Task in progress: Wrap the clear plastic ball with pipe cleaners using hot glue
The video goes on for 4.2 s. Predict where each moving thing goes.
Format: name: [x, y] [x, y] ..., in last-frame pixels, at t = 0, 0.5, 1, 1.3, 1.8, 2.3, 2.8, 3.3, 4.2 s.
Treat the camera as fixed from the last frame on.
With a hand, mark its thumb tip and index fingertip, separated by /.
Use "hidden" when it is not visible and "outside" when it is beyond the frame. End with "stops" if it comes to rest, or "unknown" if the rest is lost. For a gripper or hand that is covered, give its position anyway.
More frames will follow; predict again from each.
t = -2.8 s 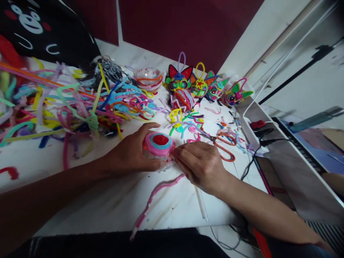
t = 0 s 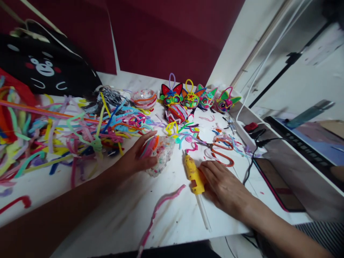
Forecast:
yellow hot glue gun: [194, 176] [197, 183] [202, 198] [198, 198] [195, 196] [192, 197] [198, 196] [214, 183] [198, 178]

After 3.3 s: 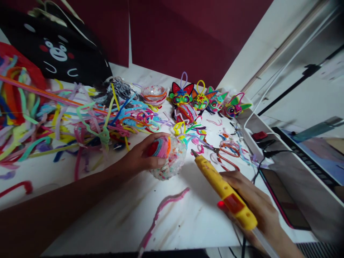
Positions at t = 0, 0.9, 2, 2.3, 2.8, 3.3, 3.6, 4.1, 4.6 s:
clear plastic ball wrapped with pipe cleaners: [167, 154] [165, 157] [162, 159] [162, 159] [161, 159] [162, 158] [162, 160] [160, 159] [156, 157]
yellow hot glue gun: [224, 190] [207, 181] [211, 181] stops
long pink pipe cleaner: [159, 210] [159, 210] [159, 210] [159, 210] [159, 210] [159, 215] [167, 233] [161, 225] [177, 185]
left hand: [168, 161]/[169, 138] [167, 169]/[171, 141] [167, 170]/[163, 137] [166, 168]/[163, 137] [165, 168]/[162, 140] [165, 170]/[163, 145] [164, 169]/[163, 147] [163, 169]/[164, 138] [160, 170]/[163, 138]
right hand: [223, 205]/[217, 183] [214, 184]/[204, 172] [172, 167]/[172, 156] [173, 166]/[171, 154] [176, 164]/[174, 156] [176, 197]/[181, 202] [175, 209]/[180, 214] [177, 207]/[182, 212] [200, 184]/[188, 183]

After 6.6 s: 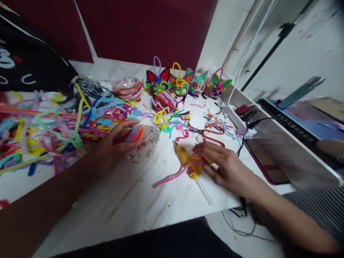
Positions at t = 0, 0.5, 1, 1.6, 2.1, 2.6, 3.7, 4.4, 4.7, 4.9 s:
yellow hot glue gun: [189, 162] [189, 162] [189, 162] [189, 162] [189, 162] [200, 173] [193, 161] [186, 169] stops
long pink pipe cleaner: [177, 174] [180, 159] [191, 137] [173, 137] stops
left hand: [140, 144]/[138, 124] [142, 144]/[139, 123] [140, 143]/[138, 123] [138, 141]/[135, 122] [142, 147]/[139, 126] [143, 150]/[138, 126] [144, 155]/[140, 128] [145, 155]/[141, 128] [145, 155]/[142, 128] [146, 154]/[144, 132]
right hand: [203, 161]/[192, 160] [193, 131]/[185, 133] [214, 107]/[213, 116] [222, 128]/[220, 122] [205, 165]/[192, 155] [203, 178]/[194, 167] [189, 174]/[182, 166] [185, 179]/[180, 169] stops

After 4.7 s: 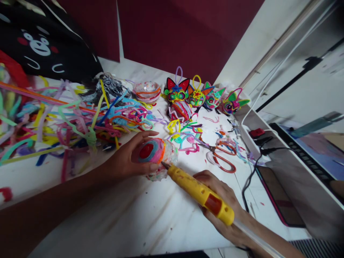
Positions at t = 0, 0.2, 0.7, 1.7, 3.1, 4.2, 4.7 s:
yellow hot glue gun: [200, 193] [201, 192] [201, 191] [204, 192] [204, 195] [211, 188] [211, 191]
left hand: [159, 165]/[157, 135] [159, 165]/[159, 139] [159, 163]/[159, 140] [160, 164]/[159, 140] [158, 164]/[159, 139] [155, 173]/[160, 142] [156, 173]/[162, 141]
right hand: [197, 203]/[192, 192] [199, 203]/[193, 190] [198, 202]/[193, 189] [200, 202]/[196, 192] [204, 205]/[200, 194] [209, 195]/[206, 189] [207, 198]/[207, 193]

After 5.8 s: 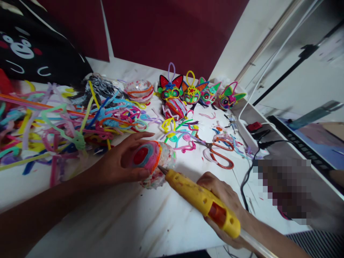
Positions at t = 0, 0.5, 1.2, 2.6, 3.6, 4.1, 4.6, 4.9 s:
clear plastic ball wrapped with pipe cleaners: [152, 162] [152, 166] [152, 163] [146, 146] [145, 145] [143, 149] [142, 151] [143, 152]
yellow hot glue gun: [203, 201] [207, 187] [202, 203] [206, 183] [179, 208] stops
long pink pipe cleaner: [182, 148] [182, 148] [182, 148] [182, 148] [159, 171] [163, 165] [165, 162] [163, 158]
left hand: [149, 172]/[153, 136] [150, 177]/[156, 139] [150, 172]/[153, 135] [146, 154]/[142, 122] [145, 150]/[139, 120] [146, 154]/[142, 126] [146, 159]/[145, 128] [146, 160]/[145, 128]
right hand: [200, 209]/[198, 199] [205, 192]/[203, 189] [199, 209]/[199, 202] [208, 190]/[204, 181] [161, 170]/[158, 169] [166, 171]/[167, 171] [157, 159]/[159, 160] [157, 157]/[159, 160]

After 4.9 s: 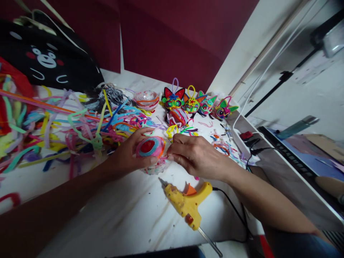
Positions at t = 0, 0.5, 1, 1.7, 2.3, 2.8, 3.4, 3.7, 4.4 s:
clear plastic ball wrapped with pipe cleaners: [153, 153] [151, 153] [150, 151] [149, 152] [150, 153] [149, 155] [151, 158] [152, 159] [154, 165]
long pink pipe cleaner: [173, 158] [172, 155] [172, 153] [168, 154] [168, 151] [167, 151] [173, 154] [177, 155] [185, 152]
left hand: [156, 160]/[155, 132] [156, 159]/[153, 132] [155, 158]/[153, 132] [155, 160]/[153, 131] [154, 161]/[154, 132] [153, 161]/[153, 132] [154, 162]/[155, 133] [154, 165]/[156, 134] [153, 174]/[161, 137]
right hand: [168, 156]/[168, 159] [168, 154]/[167, 158] [167, 155]/[167, 156] [164, 158]/[165, 158] [167, 150]/[165, 153] [166, 150]/[165, 154] [163, 156]/[164, 158] [165, 159]/[167, 162] [169, 163]/[172, 162]

